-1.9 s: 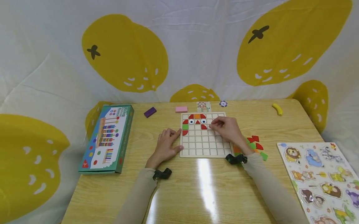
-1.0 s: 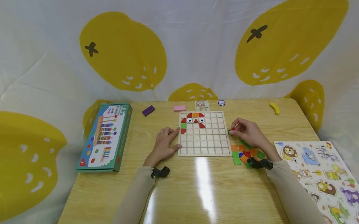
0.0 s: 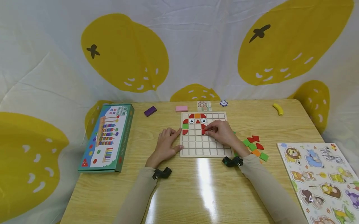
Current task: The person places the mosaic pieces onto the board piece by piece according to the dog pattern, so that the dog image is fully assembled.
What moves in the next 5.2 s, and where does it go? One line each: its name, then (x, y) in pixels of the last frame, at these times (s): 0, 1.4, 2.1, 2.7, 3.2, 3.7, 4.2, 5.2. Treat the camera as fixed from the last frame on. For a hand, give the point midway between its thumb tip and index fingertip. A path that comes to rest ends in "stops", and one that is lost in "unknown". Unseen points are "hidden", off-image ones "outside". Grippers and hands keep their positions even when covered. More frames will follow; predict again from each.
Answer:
red quarter-circle tile: (256, 138) (233, 122) (192, 126) stops
red quarter-circle tile: (251, 140) (251, 140) (251, 140) (251, 140) (251, 140) (250, 138) (245, 133) (195, 130)
right hand: (205, 132) (233, 122) (191, 127) (197, 125) (254, 140) (250, 138) (244, 132) (195, 129)

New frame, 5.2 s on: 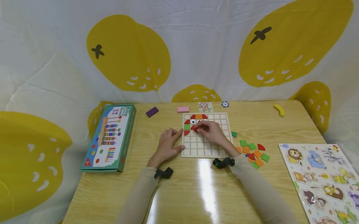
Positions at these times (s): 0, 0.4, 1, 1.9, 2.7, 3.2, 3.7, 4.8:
orange square tile: (246, 149) (246, 149) (246, 149) (246, 149) (246, 149) (246, 149) (246, 150) (201, 131)
right hand: (196, 129) (194, 132) (191, 133) (192, 133) (212, 128) (248, 145) (246, 151) (201, 133)

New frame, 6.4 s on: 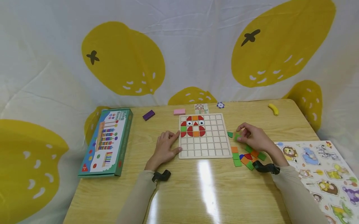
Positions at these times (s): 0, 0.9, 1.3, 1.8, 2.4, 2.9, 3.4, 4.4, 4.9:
light green square tile: (237, 136) (196, 139) stops
light green square tile: (249, 149) (249, 149) (249, 149) (248, 148) (241, 146) (222, 135) (199, 145) stops
right hand: (238, 136) (198, 142) (204, 141) (250, 149) (243, 142) (223, 134) (199, 146) (231, 155) (235, 167)

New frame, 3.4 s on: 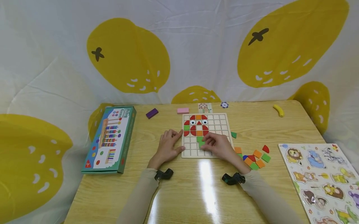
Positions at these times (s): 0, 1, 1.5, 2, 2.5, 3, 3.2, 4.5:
light green square tile: (241, 164) (241, 164) (239, 166) (228, 153) (201, 152) stops
right hand: (202, 145) (235, 155) (239, 168) (226, 155) (200, 155) (200, 150) (199, 150) (241, 160)

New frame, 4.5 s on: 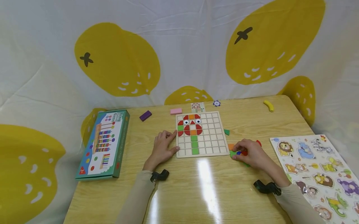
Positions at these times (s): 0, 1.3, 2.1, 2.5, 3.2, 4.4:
orange square tile: (231, 147) (201, 137) stops
orange square tile: (250, 149) (250, 149) (249, 148) (243, 138) (201, 143) (202, 144)
right hand: (234, 156) (201, 138) (248, 146) (241, 139) (201, 144) (255, 162)

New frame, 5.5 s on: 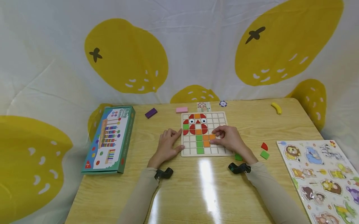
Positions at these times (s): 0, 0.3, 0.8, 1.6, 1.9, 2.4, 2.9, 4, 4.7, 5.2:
orange square tile: hidden hidden (247, 160) (244, 152) (225, 137) (213, 143) stops
dark green quarter-circle tile: (233, 133) (233, 133) (233, 133) (233, 133) (233, 133) (233, 133) (232, 132) (226, 132) (218, 136) (218, 137)
right hand: (212, 139) (215, 138) (249, 159) (243, 149) (226, 138) (214, 144) (231, 135) (227, 133) (219, 138) (215, 144)

